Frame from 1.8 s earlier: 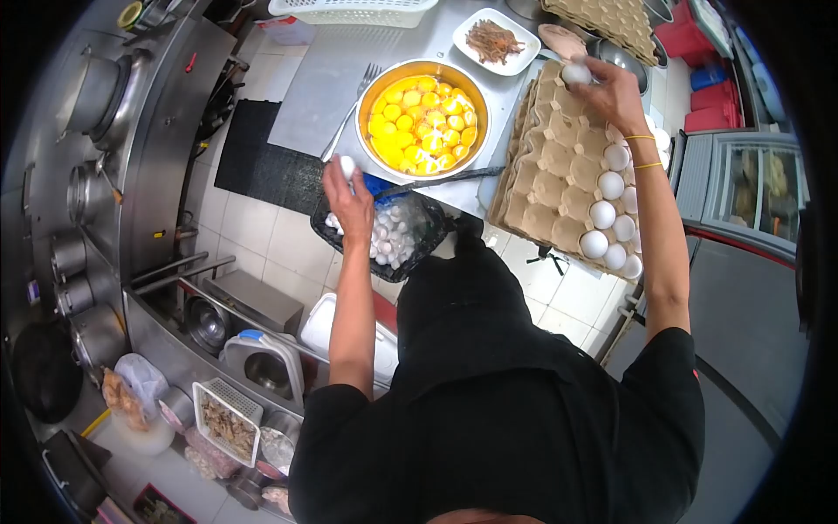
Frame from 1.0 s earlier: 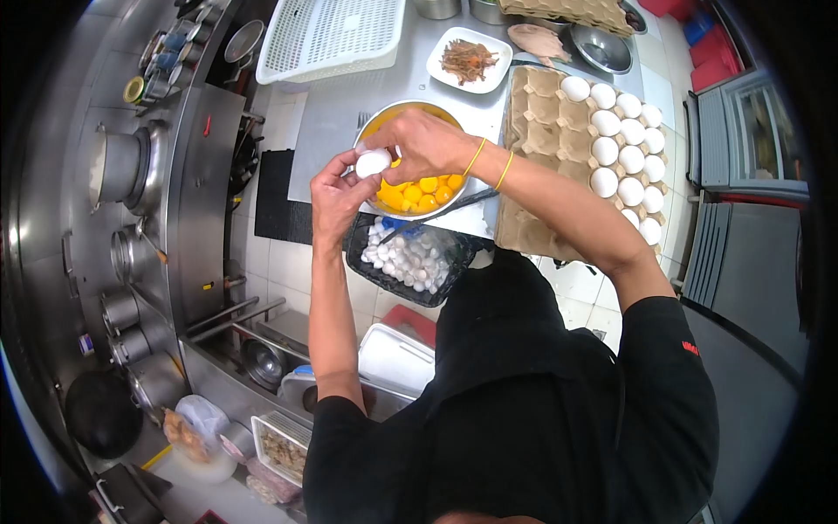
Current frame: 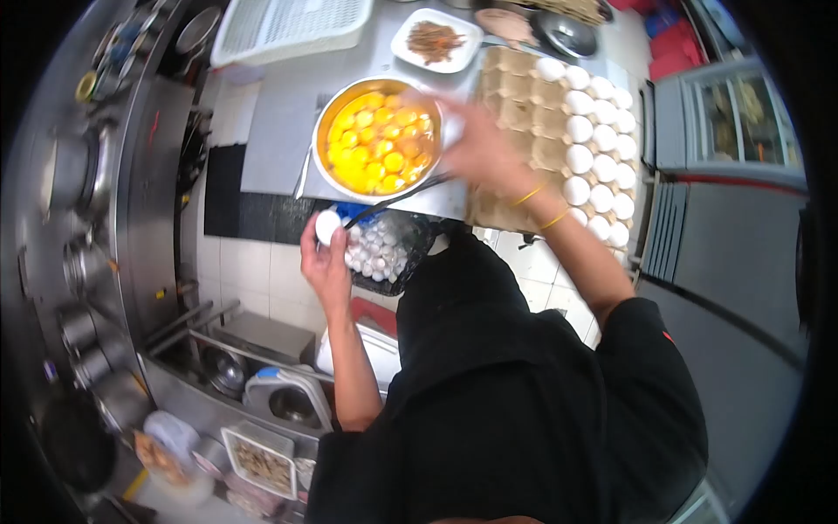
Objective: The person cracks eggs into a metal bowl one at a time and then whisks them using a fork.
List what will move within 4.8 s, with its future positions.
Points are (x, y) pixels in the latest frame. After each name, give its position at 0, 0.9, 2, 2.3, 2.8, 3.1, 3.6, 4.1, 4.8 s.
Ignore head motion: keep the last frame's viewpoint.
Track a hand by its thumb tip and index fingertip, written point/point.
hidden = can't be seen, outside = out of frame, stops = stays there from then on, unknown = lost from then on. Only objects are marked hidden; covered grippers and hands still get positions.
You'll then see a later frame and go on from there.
white egg: (329, 227) (320, 160) (350, 131) (290, 219) hidden hidden hidden hidden hidden
white egg: (551, 69) (404, 106) hidden hidden (336, 224) (307, 205) (301, 192) (358, 133) (356, 123)
white egg: (579, 102) (579, 102) (579, 102) (579, 102) (579, 102) (579, 98) (579, 84) hidden hidden
left hand: (340, 232)/(319, 215) (313, 164)/(312, 145) (344, 144)/(336, 114) (299, 225)/(278, 195) (342, 228)/(325, 209) (316, 204)/(292, 198) (297, 194)/(293, 181) (349, 134)/(345, 122) (349, 137)/(339, 107)
right hand: (412, 152)/(409, 110) (373, 137)/(349, 94) (378, 133)/(355, 112) (356, 236)/(346, 198) (465, 132)/(489, 96) (570, 97)/(590, 88) (589, 69)/(588, 69) (370, 148)/(360, 115) (379, 132)/(362, 107)

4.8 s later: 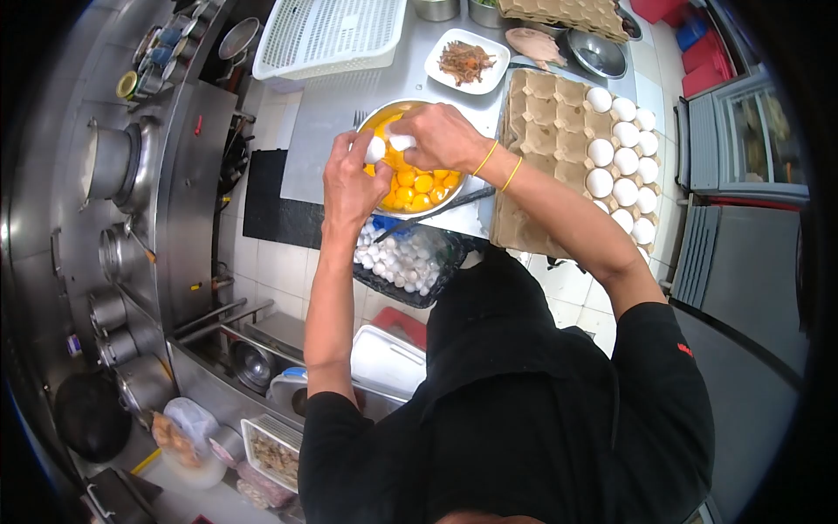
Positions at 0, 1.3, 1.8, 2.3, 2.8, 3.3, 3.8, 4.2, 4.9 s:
white egg: hidden (349, 210) (352, 170) (381, 149) (367, 169) hidden hidden hidden hidden
white egg: (598, 100) (598, 97) (417, 134) (406, 140) (397, 198) (388, 255) (342, 214) (339, 200) (383, 151)
white egg: (600, 152) (600, 152) (600, 152) (600, 152) (600, 152) (600, 152) (598, 152) (592, 114) hidden
left hand: (379, 158)/(369, 129) (357, 209)/(336, 200) (348, 170)/(348, 153) (386, 162)/(376, 142) (359, 185)/(349, 155) (398, 268)/(382, 238) (356, 213)/(332, 205) (345, 202)/(335, 188) (386, 163)/(380, 142)
right hand: (407, 154)/(392, 129) (605, 106)/(600, 81) (397, 163)/(384, 134) (399, 155)/(379, 132) (404, 174)/(387, 150) (361, 266)/(374, 215) (596, 157)/(609, 143) (613, 101)/(591, 91) (392, 166)/(383, 137)

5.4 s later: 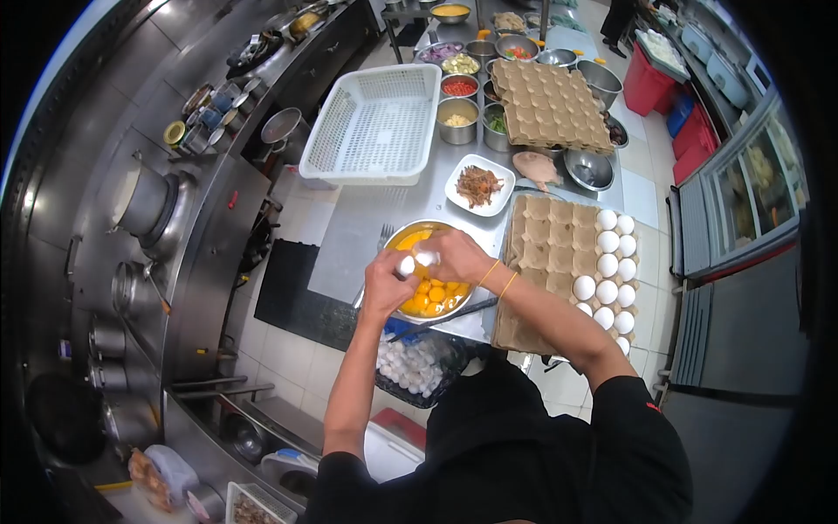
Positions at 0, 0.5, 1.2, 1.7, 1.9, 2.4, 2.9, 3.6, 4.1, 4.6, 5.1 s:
white egg: hidden hidden (365, 316) (380, 292) (402, 277) (413, 265) (413, 262) hidden hidden hidden hidden
white egg: (584, 287) (584, 287) (583, 287) (523, 263) (434, 267) hidden hidden hidden (382, 346) (369, 315) (369, 299)
white egg: (583, 310) (583, 310) (583, 310) (583, 310) (583, 310) (583, 310) (583, 310) (583, 310) (582, 313) (582, 316) (591, 274)
left hand: (409, 269)/(405, 251) (378, 376)/(365, 341) (373, 316)/(355, 307) (379, 292)/(377, 279) (393, 272)/(394, 262) (417, 274)/(409, 254) (414, 272)/(408, 249) (377, 379)/(363, 346) (375, 343)/(378, 332) (378, 318)/(359, 306) (368, 300)/(362, 285)
right hand: (431, 267)/(422, 249) (370, 363)/(386, 338) (574, 285)/(585, 274) (507, 243)/(498, 243) (420, 285)/(404, 252) (416, 279)/(409, 252) (422, 267)/(411, 247) (373, 372)/(379, 340) (551, 320)/(552, 287) (580, 326)/(585, 306) (598, 266)/(579, 248)

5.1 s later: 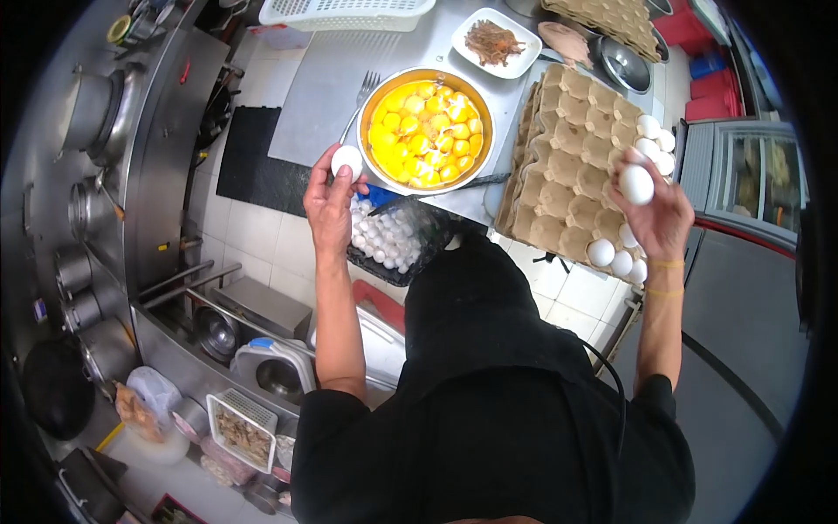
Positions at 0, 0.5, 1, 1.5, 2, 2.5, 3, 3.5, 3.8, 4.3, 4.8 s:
white egg: (347, 164) (411, 119) (409, 114) (328, 214) hidden hidden hidden hidden hidden hidden hidden
white egg: (636, 183) (440, 114) (418, 156) (397, 196) (380, 232) (352, 180) (378, 141) (395, 118) (400, 114) (331, 216) hidden
white egg: (601, 252) (601, 252) (601, 252) (601, 252) (601, 252) (601, 255) (461, 130) hidden hidden hidden (373, 208)
left hand: (347, 166)/(338, 145) (409, 128)/(402, 107) (410, 126)/(405, 104) (335, 227)/(322, 197) (397, 244)/(374, 208) (359, 184)/(340, 167) (372, 143)/(373, 121) (401, 125)/(394, 103) (404, 126)/(397, 101) (333, 235)/(314, 195) (369, 213)/(366, 185)
right hand: (658, 182)/(635, 150) (422, 137)/(411, 99) (427, 125)/(417, 94) (385, 229)/(378, 207) (425, 266)/(430, 212) (610, 273)/(614, 238) (428, 153)/(415, 99) (410, 133)/(392, 98) (416, 122)/(400, 93) (362, 250)/(380, 210) (507, 145)/(521, 109)

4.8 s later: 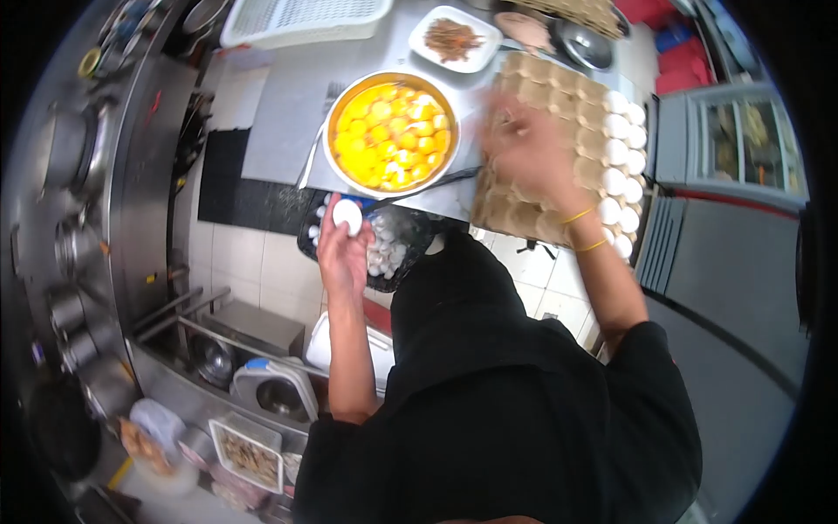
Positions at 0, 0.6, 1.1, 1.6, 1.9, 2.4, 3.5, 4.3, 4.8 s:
white egg: (347, 216) (324, 189) (347, 129) (370, 117) (358, 128) hidden hidden hidden hidden
white egg: (615, 102) (613, 99) (533, 48) (461, 120) (418, 169) (359, 242) (344, 160) (382, 122) (340, 148)
white egg: (606, 237) (606, 237) (606, 237) (606, 237) (606, 237) (606, 237) (496, 137) hidden hidden
left hand: (343, 221)/(338, 194) (332, 193)/(313, 179) (345, 131)/(338, 114) (369, 130)/(366, 103) (347, 137)/(336, 110) (372, 266)/(353, 232) (334, 161)/(336, 142) (386, 132)/(375, 111) (347, 166)/(332, 135)
right hand: (470, 136)/(482, 99) (613, 106)/(616, 90) (504, 60)/(505, 42) (386, 129)/(364, 97) (393, 141)/(380, 114) (334, 250)/(353, 211) (453, 163)/(450, 108) (396, 136)/(376, 106) (401, 145)/(388, 115)

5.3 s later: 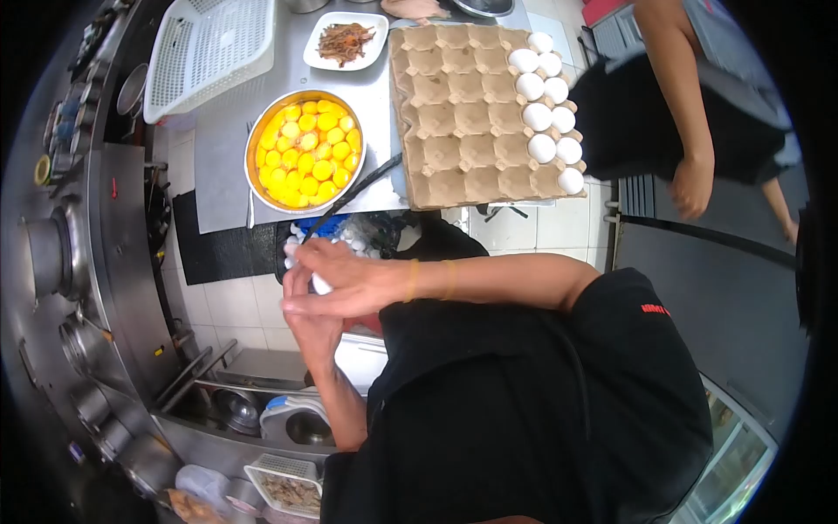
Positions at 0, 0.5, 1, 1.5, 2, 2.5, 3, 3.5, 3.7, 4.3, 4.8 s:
white egg: (321, 282) (264, 238) (255, 223) (254, 162) (267, 146) (239, 224) hidden hidden hidden hidden hidden
white egg: (542, 148) (541, 146) (489, 102) (280, 140) (288, 186) (297, 227) (306, 262) (261, 228) (268, 224) (261, 170) (272, 152)
white egg: (571, 181) (571, 181) (571, 181) (571, 181) (571, 181) (571, 181) (571, 181) (571, 176) (581, 163) (278, 154) hidden
left hand: (343, 287)/(315, 260) (277, 236)/(249, 233) (264, 223)/(242, 214) (261, 173)/(250, 151) (273, 159)/(265, 135) (255, 228)/(231, 202) (310, 272)/(292, 249) (274, 225)/(250, 222) (273, 227)/(253, 219) (255, 175)/(253, 159) (268, 172)/(257, 141)
right hand: (294, 306)/(296, 254) (545, 168)/(538, 132) (486, 76)/(465, 70) (270, 172)/(260, 144) (282, 159)/(265, 133) (301, 220)/(294, 193) (319, 280)/(316, 216) (562, 178)/(585, 165) (588, 162)/(586, 148) (275, 177)/(251, 153) (293, 151)/(272, 135)

